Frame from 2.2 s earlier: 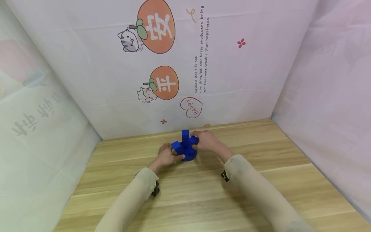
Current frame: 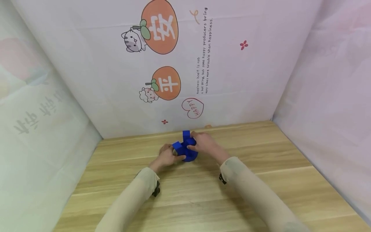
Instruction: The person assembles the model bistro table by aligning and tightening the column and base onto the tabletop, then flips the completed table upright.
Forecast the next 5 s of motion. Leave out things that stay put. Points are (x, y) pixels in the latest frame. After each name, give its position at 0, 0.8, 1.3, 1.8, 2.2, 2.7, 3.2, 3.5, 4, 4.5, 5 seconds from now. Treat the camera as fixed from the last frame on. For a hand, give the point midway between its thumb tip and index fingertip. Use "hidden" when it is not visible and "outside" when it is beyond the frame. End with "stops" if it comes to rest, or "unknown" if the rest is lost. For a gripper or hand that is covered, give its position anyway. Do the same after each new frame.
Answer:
blue round model table: (187, 153) (187, 153) (187, 153) (187, 152) (187, 152) (187, 153) (187, 152) (188, 152) (187, 149) (186, 145) (186, 141)
blue model table leg: (191, 142) (194, 142) (195, 144) (196, 146) (196, 146) (195, 148) (194, 148) (196, 147) (195, 142) (194, 136) (192, 130)
right hand: (193, 142) (195, 142) (196, 144) (197, 146) (197, 147) (200, 149) (199, 153) (199, 153) (200, 149) (199, 147) (199, 140)

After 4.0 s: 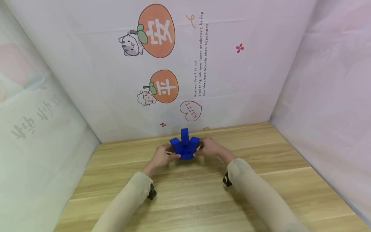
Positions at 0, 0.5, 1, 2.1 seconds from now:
blue round model table: (185, 151) (185, 148) (184, 143) (185, 144)
blue model table leg: (193, 144) (192, 139) (190, 133) (193, 132)
left hand: (183, 152) (181, 152) (181, 151) (179, 145)
right hand: (198, 151) (197, 149) (197, 142) (200, 143)

